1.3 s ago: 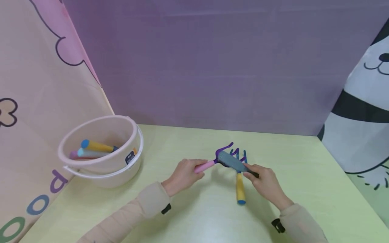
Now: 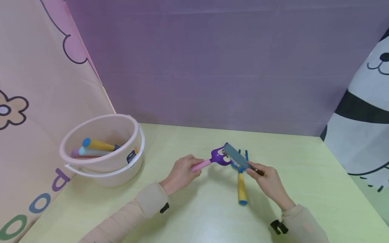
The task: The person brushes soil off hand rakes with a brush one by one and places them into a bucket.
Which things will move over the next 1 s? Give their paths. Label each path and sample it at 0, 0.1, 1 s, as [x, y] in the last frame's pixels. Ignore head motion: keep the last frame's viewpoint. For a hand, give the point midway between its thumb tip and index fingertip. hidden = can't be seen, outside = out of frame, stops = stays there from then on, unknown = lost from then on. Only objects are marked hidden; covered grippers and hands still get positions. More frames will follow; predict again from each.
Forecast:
purple hand rake with pink handle: [208, 162] [207, 161] [202, 153]
left hand: [204, 167] [203, 165] [199, 157]

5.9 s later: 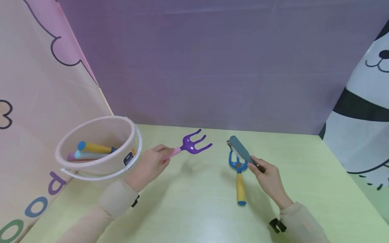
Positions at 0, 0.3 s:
purple hand rake with pink handle: [177, 151] [154, 138]
left hand: [174, 154] [150, 143]

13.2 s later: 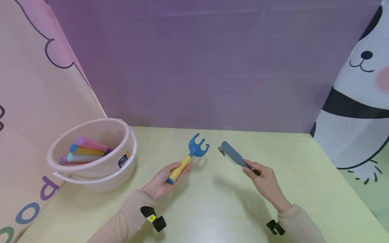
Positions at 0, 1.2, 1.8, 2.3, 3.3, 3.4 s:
blue hand rake with yellow handle: [187, 160] [181, 156] [178, 161] [135, 141] [82, 129] [86, 129]
left hand: [184, 163] [179, 160] [174, 165] [132, 147] [77, 129] [79, 129]

